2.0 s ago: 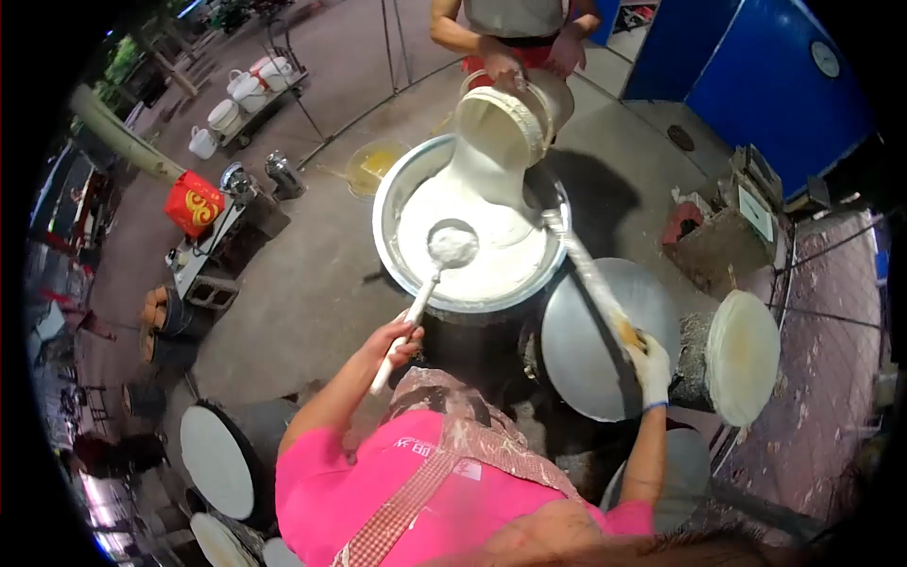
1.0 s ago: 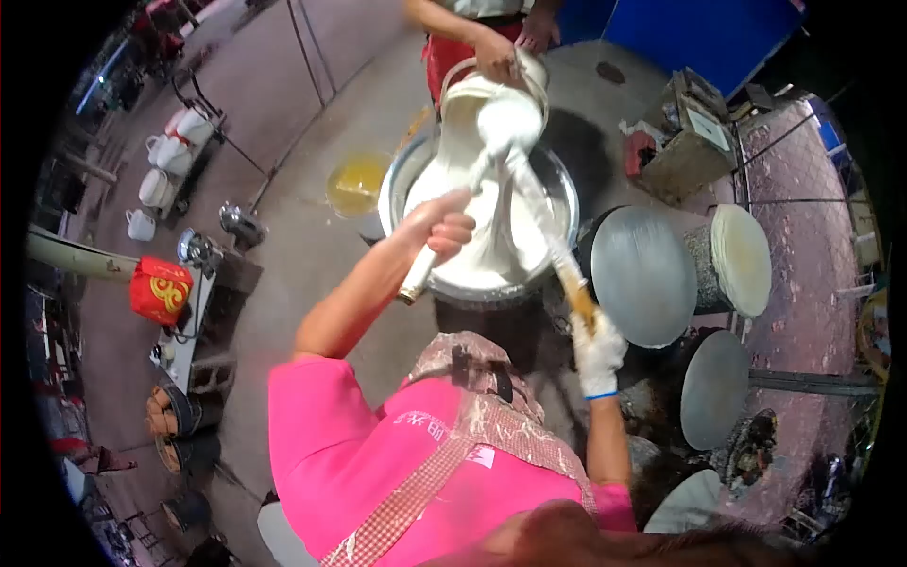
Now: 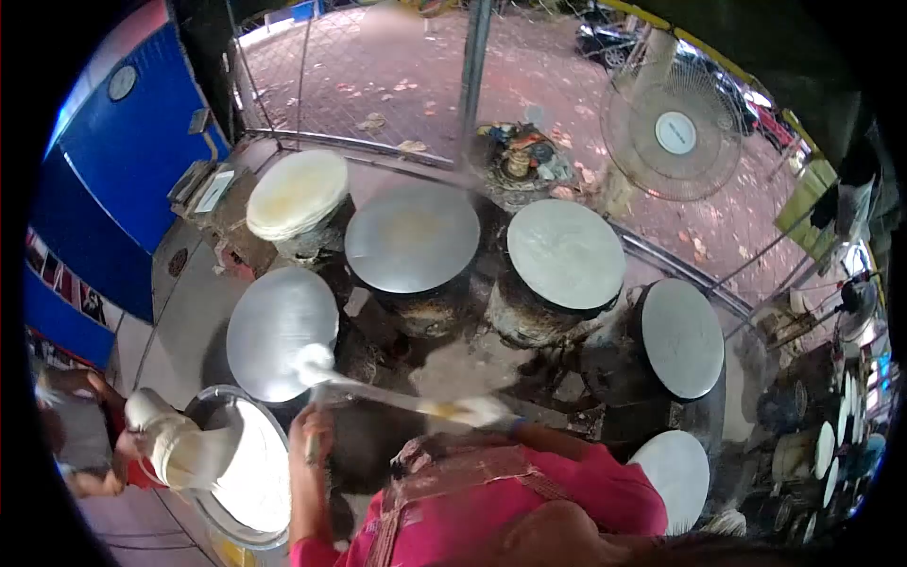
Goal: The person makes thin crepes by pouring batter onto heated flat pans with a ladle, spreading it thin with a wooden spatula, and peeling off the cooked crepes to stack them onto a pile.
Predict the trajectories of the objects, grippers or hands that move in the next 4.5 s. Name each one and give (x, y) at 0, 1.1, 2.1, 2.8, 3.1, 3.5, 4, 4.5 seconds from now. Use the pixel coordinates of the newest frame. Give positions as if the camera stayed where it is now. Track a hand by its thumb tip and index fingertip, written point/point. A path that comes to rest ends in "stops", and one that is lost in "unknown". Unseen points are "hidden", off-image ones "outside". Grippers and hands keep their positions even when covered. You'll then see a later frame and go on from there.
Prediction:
long-handled metal ladle: (313, 391) (356, 167) (343, 296) (344, 336) (355, 357) (356, 356) (357, 375) (345, 411)
long wooden spatula: (404, 401) (456, 208) (452, 208) (453, 189) (413, 228) (415, 235) (417, 235) (492, 278)
left hand: (308, 403)/(311, 405) (362, 210)/(350, 183) (347, 344)/(332, 320) (362, 369)/(339, 362) (371, 390)/(356, 376) (378, 382)/(363, 370) (384, 407)/(360, 396) (360, 451)/(346, 436)
right hand: (452, 420)/(451, 409) (465, 246)/(469, 246) (454, 237)/(454, 241) (465, 208)/(466, 215) (467, 226)/(468, 231) (465, 224)/(466, 228) (474, 216)/(473, 219) (516, 287)/(514, 290)

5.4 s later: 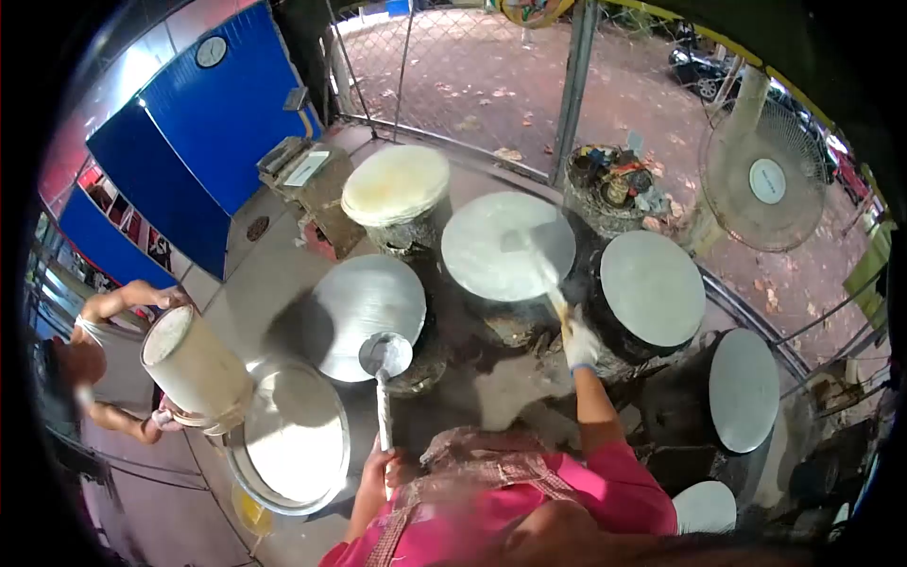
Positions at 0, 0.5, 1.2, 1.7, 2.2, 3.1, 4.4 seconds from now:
long-handled metal ladle: (384, 398) (415, 387) (437, 378) (412, 367) (414, 363) (432, 312) (304, 501)
long wooden spatula: (548, 283) (546, 274) (560, 213) (555, 274) (529, 237) (493, 289) (318, 469)
left hand: (392, 452)/(387, 430) (413, 437)/(414, 434) (433, 424)/(437, 416) (416, 401)/(412, 410) (410, 389)/(411, 395) (439, 328)/(445, 330) (305, 497)/(307, 502)
right hand: (557, 326)/(559, 329) (555, 303)/(558, 306) (573, 245)/(574, 249) (558, 291)/(556, 296) (563, 275)/(565, 275) (533, 347)/(542, 337) (343, 475)/(357, 464)

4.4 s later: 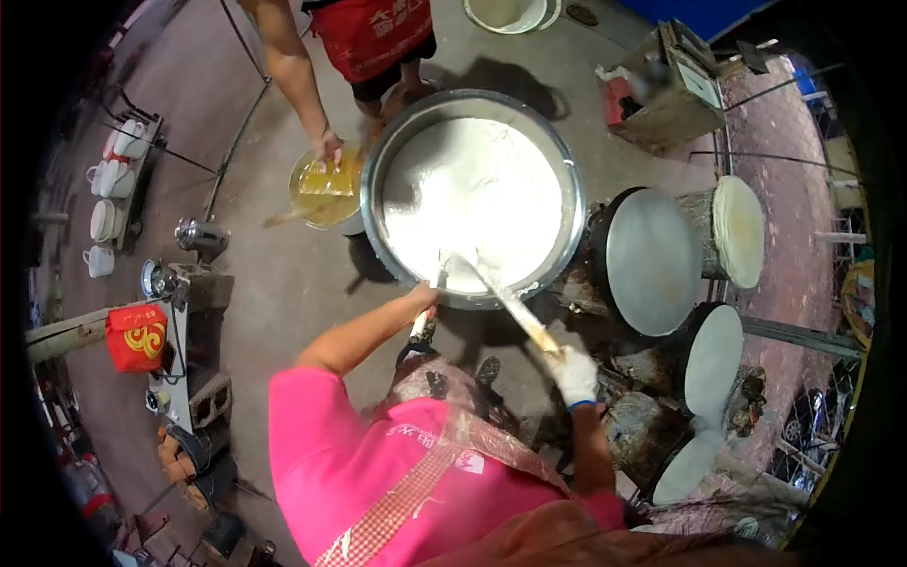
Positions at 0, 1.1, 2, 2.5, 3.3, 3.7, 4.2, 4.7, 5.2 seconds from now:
long-handled metal ladle: (438, 286) (511, 222) (694, 276) (710, 227) (583, 262) (595, 263) (564, 294) (535, 306) (531, 321)
long wooden spatula: (513, 305) (573, 283) (707, 336) (693, 301) (683, 304) (691, 269) (684, 274) (696, 265) (690, 245)
left hand: (445, 286)/(441, 294) (497, 216)/(469, 237) (685, 293)/(685, 276) (678, 250)/(699, 228) (553, 293)/(567, 259) (565, 305)/(575, 270) (553, 324)/(549, 310) (529, 346)/(526, 328) (529, 366)/(523, 342)
right hand: (544, 356)/(559, 360) (593, 358)/(596, 358) (678, 395)/(684, 389) (673, 342)/(671, 342) (670, 326)/(663, 326) (679, 320)/(673, 321) (689, 323)/(685, 327) (694, 308)/(690, 312) (691, 298)/(686, 295)

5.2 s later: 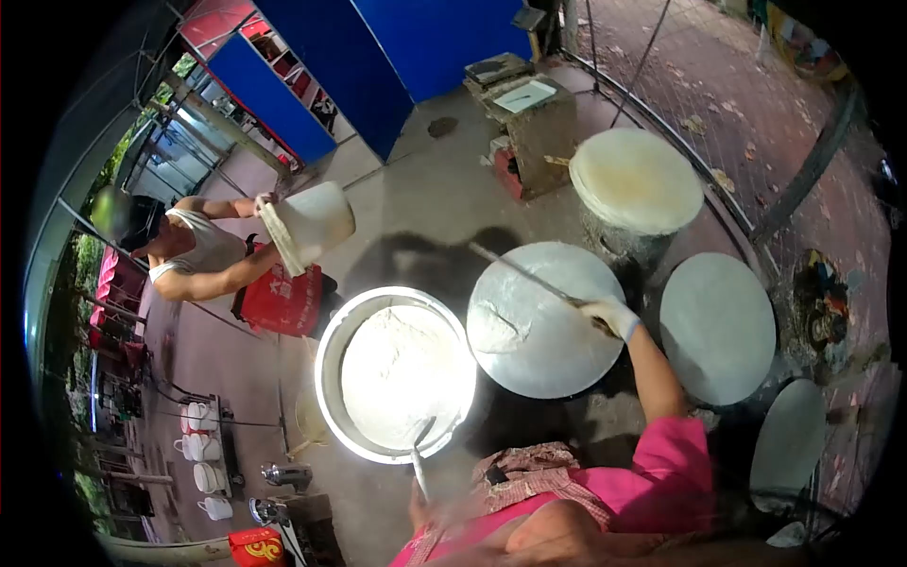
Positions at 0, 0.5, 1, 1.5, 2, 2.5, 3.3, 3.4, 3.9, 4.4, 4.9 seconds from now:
long-handled metal ladle: (417, 458) (418, 467) (390, 464) (362, 490) (381, 483) (404, 468) (423, 466) (410, 459) (401, 464) (447, 387) (440, 421)
long wooden spatula: (539, 282) (547, 303) (600, 420) (535, 409) (493, 397) (586, 389) (541, 340) (593, 360) (612, 324) (607, 371) (519, 412)
left hand: (431, 491)/(421, 475) (435, 509)/(417, 487) (391, 502)/(382, 476) (367, 527)/(360, 500) (384, 520)/(380, 493) (404, 509)/(402, 483) (415, 501)/(418, 484) (404, 497)/(407, 493) (395, 481)/(390, 492) (451, 399)/(439, 410) (439, 436)/(429, 451)
right hand: (588, 324)/(584, 325) (586, 321)/(590, 324) (601, 482)/(603, 475) (529, 459)/(538, 452) (529, 446)/(539, 439) (586, 435)/(593, 430) (572, 384)/(579, 383) (588, 397)/(591, 395) (612, 375)/(617, 371) (611, 423)/(620, 420) (538, 478)/(547, 472)

